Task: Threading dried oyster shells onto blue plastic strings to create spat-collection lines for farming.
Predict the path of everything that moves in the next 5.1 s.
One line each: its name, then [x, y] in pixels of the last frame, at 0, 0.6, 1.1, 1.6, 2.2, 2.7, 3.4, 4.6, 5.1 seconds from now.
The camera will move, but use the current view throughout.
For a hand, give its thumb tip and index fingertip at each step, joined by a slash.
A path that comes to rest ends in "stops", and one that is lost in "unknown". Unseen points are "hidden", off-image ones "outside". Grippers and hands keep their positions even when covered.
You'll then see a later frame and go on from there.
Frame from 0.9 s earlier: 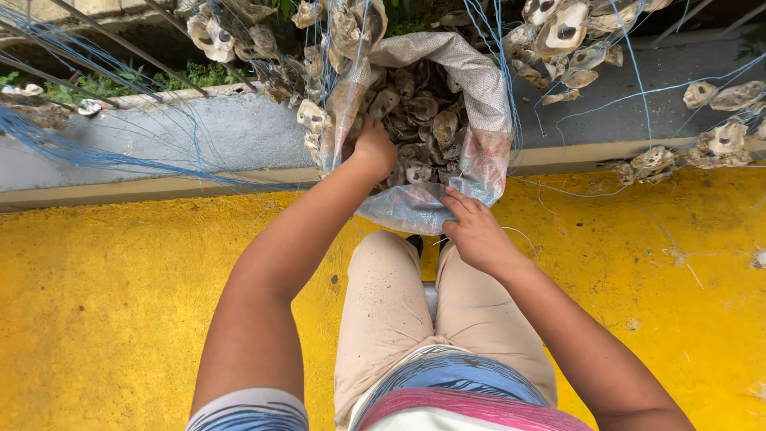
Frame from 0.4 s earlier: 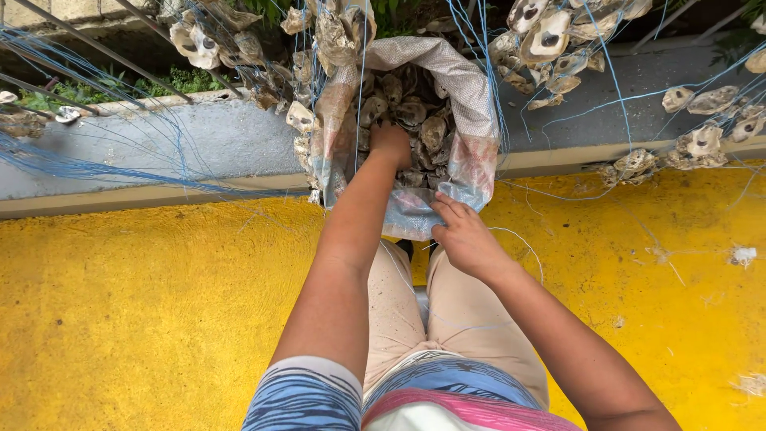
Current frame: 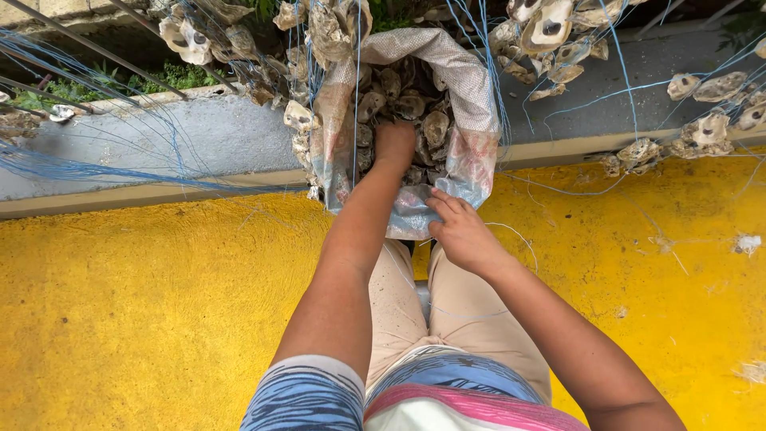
large pale oyster shell: [409, 107] [406, 101] [434, 128] hidden hidden hidden hidden hidden hidden
small round oyster shell: hidden hidden hidden hidden hidden [423, 127] [424, 213] [409, 248] [413, 249]
blue plastic string: [521, 237] [472, 316] [477, 318] [481, 315] [477, 318] [461, 299] [453, 295] [454, 345] [424, 324]
left hand: [404, 139]/[404, 134] [398, 104]/[400, 91] [423, 129]/[433, 104] [421, 131]/[426, 119] [405, 153]/[403, 146] [417, 126]/[415, 130] [423, 225]/[425, 203] [406, 250]/[400, 239] [410, 250]/[409, 240]
right hand: [440, 235]/[441, 234] [437, 235]/[437, 232] [442, 241]/[442, 236] [474, 207]/[475, 202] [477, 222]/[478, 218] [476, 209]/[477, 204] [438, 219]/[436, 220] [411, 262]/[420, 259] [435, 260]/[435, 253]

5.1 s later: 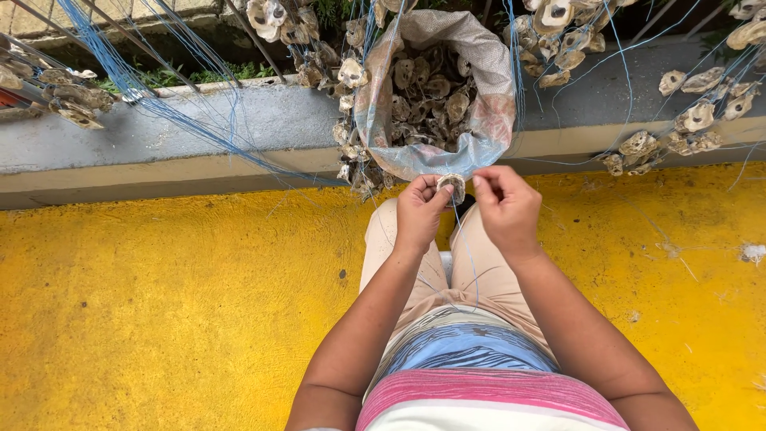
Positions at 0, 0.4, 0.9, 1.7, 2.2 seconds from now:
small round oyster shell: [451, 187] [461, 204] [426, 215] [432, 204] [402, 196]
blue plastic string: [464, 239] [471, 239] [510, 170] [446, 208] [510, 205]
left hand: [450, 187]/[448, 180] [460, 203]/[460, 198] [425, 212]/[426, 206] [427, 210]/[433, 201] [406, 208]/[399, 197]
right hand: [477, 178]/[476, 174] [468, 161]/[466, 168] [603, 118]/[600, 119] [448, 199]/[444, 202] [477, 197]/[470, 192]

